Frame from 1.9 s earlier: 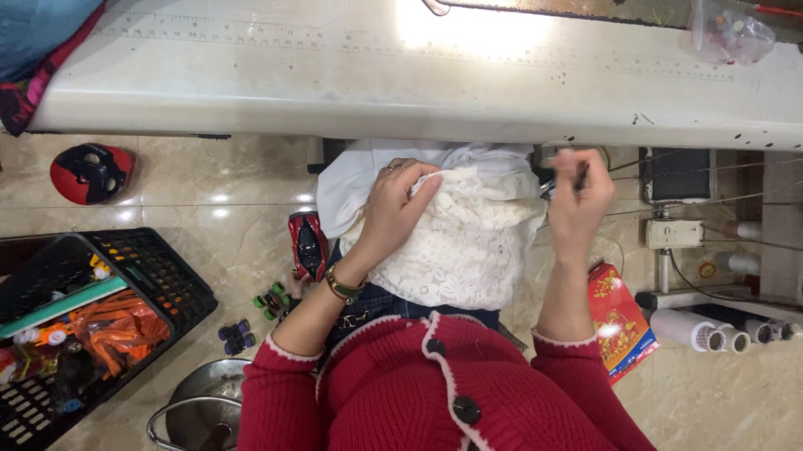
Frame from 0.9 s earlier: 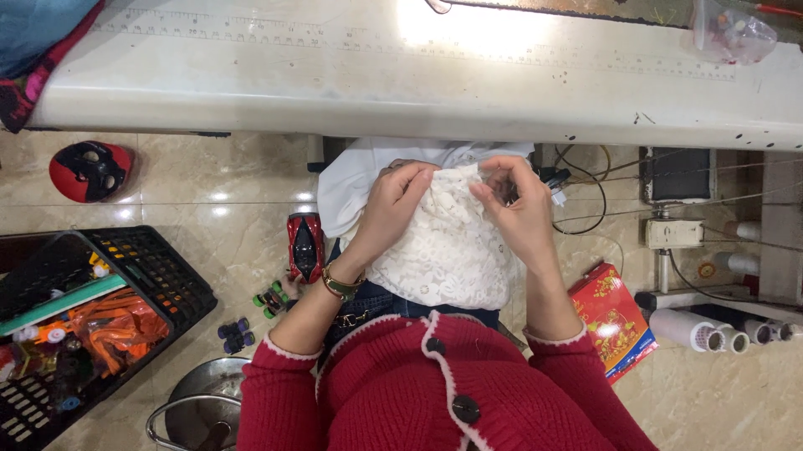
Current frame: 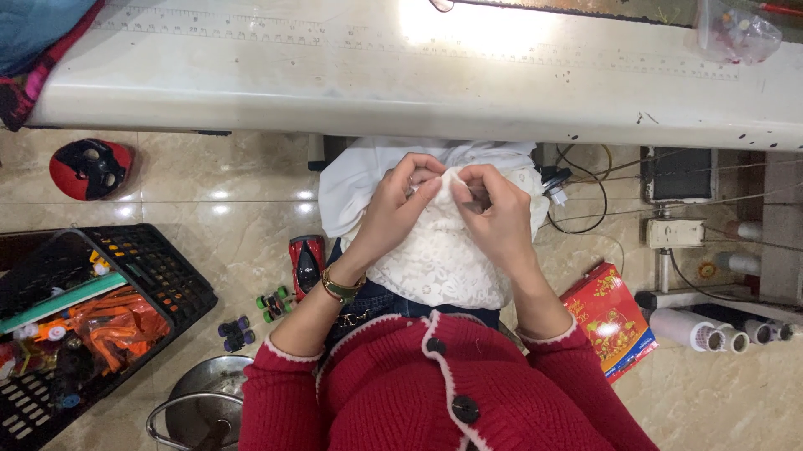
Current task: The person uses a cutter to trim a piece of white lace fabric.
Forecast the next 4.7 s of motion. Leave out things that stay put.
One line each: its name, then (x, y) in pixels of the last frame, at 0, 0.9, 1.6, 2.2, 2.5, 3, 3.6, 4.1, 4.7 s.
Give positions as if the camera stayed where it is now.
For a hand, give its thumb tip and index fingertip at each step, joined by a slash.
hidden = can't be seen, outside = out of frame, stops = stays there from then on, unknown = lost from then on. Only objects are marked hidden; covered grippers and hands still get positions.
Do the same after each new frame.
white lace garment: (439, 234) (449, 235) (450, 236) (449, 236) (454, 241) (456, 249) (447, 236) (452, 239) (456, 237)
metal thread snips: (483, 198) (504, 198) (504, 200) (499, 196) (512, 197) (518, 230) (493, 201) (497, 220) (514, 203)
left hand: (438, 180)/(443, 168) (460, 188)/(449, 170) (460, 183)/(452, 180) (442, 182)/(452, 178) (445, 189)/(462, 190) (463, 214)/(458, 223) (437, 175)/(435, 181) (442, 191)/(443, 194) (453, 184)/(459, 178)
right hand: (454, 186)/(460, 182) (473, 181)/(470, 179) (473, 184)/(473, 177) (479, 186)/(475, 174) (492, 180)/(492, 182) (484, 191)/(501, 214) (462, 176)/(474, 175) (481, 181)/(484, 190) (484, 183)/(490, 175)

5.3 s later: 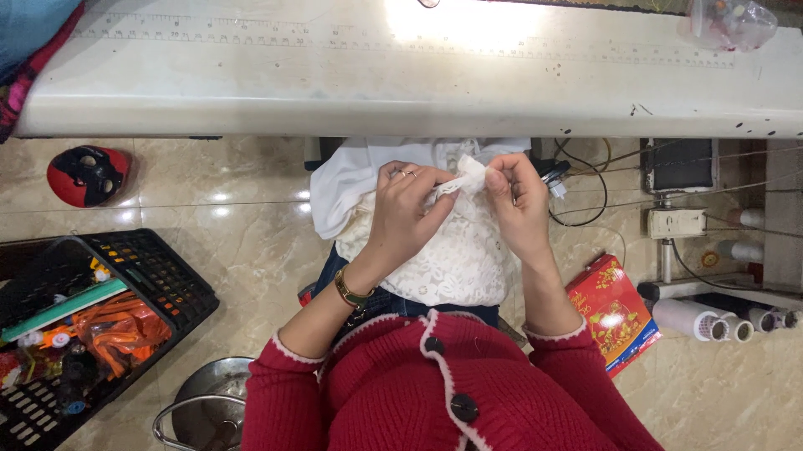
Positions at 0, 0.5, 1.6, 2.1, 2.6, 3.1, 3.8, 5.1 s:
metal thread snips: (514, 192) (536, 188) (518, 175) (518, 206) (514, 196) (566, 218) (471, 202) (477, 195)
left hand: (453, 191)/(454, 186) (468, 181)/(500, 160) (440, 190)/(439, 162) (421, 179)/(422, 201) (462, 196)/(459, 188) (452, 182)/(453, 173) (459, 189)/(455, 176) (464, 193)/(458, 184)
right hand: (490, 171)/(486, 173) (498, 181)/(508, 171) (486, 163)/(492, 164) (491, 190)/(493, 187) (490, 178)/(492, 178) (567, 219)/(527, 204) (468, 212)/(466, 171) (473, 205)/(467, 170)

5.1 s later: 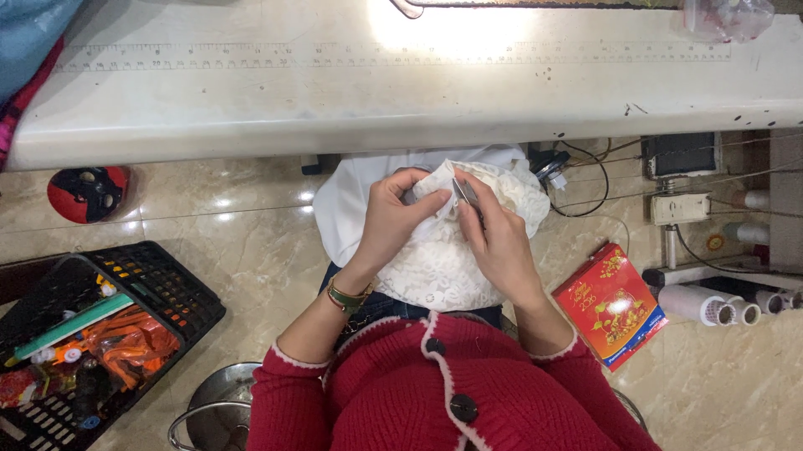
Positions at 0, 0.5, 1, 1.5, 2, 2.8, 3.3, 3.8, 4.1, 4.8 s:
metal thread snips: (468, 197) (477, 188) (471, 190) (469, 194) (483, 186) (558, 221) (574, 240) (530, 255) (560, 201) (503, 144)
left hand: (454, 196)/(447, 186) (424, 172)/(432, 161) (455, 185)/(450, 168) (454, 185)/(449, 174) (449, 184)/(456, 170) (484, 216)/(484, 205) (447, 171)/(435, 172) (477, 208)/(499, 193) (461, 207)/(453, 200) (430, 183)/(423, 168)
right hand: (464, 207)/(457, 172) (473, 197)/(465, 169) (467, 201)/(462, 170) (464, 201)/(459, 165) (477, 195)/(474, 166) (512, 223)/(511, 225) (521, 227)/(533, 222) (484, 244)/(487, 241) (517, 200)/(520, 202) (480, 146)/(469, 164)

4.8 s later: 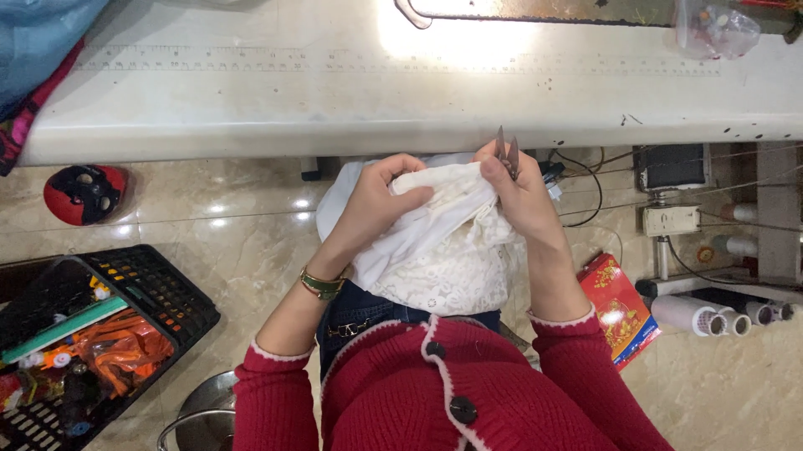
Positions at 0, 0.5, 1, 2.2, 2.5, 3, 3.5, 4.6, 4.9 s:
metal thread snips: (507, 155) (509, 156) (514, 157) (512, 218) (501, 239) (486, 189) (498, 176) (526, 210) (506, 226)
left hand: (435, 191)/(429, 176) (451, 170)/(455, 166) (443, 192)/(442, 182) (428, 176)/(421, 193) (432, 181)/(426, 195) (440, 200)/(432, 210) (440, 200)/(430, 212) (435, 191)/(419, 209) (445, 197)/(426, 202)
right hand: (485, 156)/(473, 173) (472, 179)/(471, 178) (484, 166)/(478, 178) (476, 189)/(477, 198) (467, 203)/(472, 211) (452, 192)/(450, 182) (475, 167)/(471, 177) (486, 202)/(487, 194) (461, 228)/(475, 202)

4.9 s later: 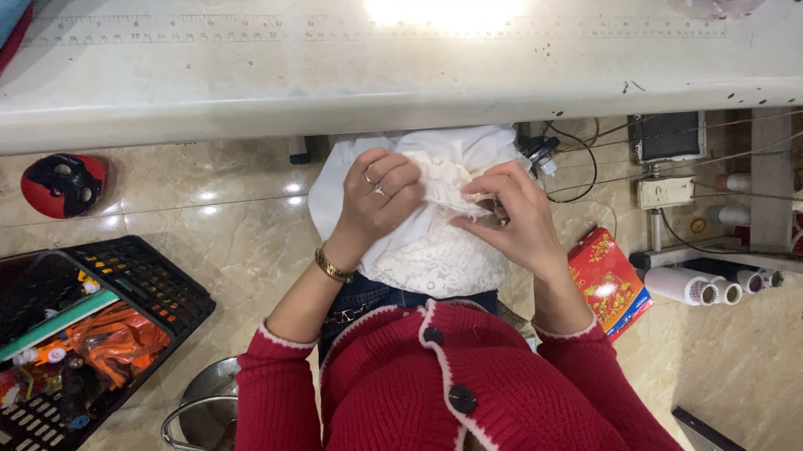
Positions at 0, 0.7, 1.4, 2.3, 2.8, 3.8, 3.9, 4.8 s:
metal thread snips: (499, 212) (511, 167) (507, 165) (511, 158) (524, 161) (473, 199) stops
left hand: (435, 184)/(416, 189) (434, 167)/(442, 189) (448, 179)/(449, 182) (441, 168)/(443, 139) (436, 164)/(446, 166) (453, 186)/(446, 182) stops
right hand: (453, 215)/(467, 187) (475, 170)/(470, 171) (475, 167)/(467, 174) (475, 162)/(470, 167) (504, 147)/(484, 136) (469, 207)/(476, 166) (468, 205)/(477, 165) (467, 205)/(470, 169)

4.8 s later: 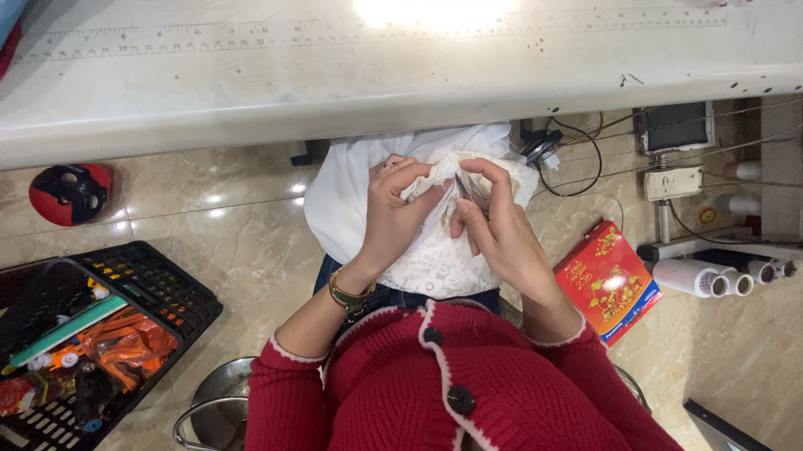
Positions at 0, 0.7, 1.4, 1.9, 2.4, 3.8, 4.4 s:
left hand: (447, 184)/(445, 179) (450, 186)/(445, 182) (445, 171)/(435, 193) (444, 171)/(433, 196) (448, 177)/(444, 175) (454, 168)/(450, 179) (458, 168)/(447, 179)

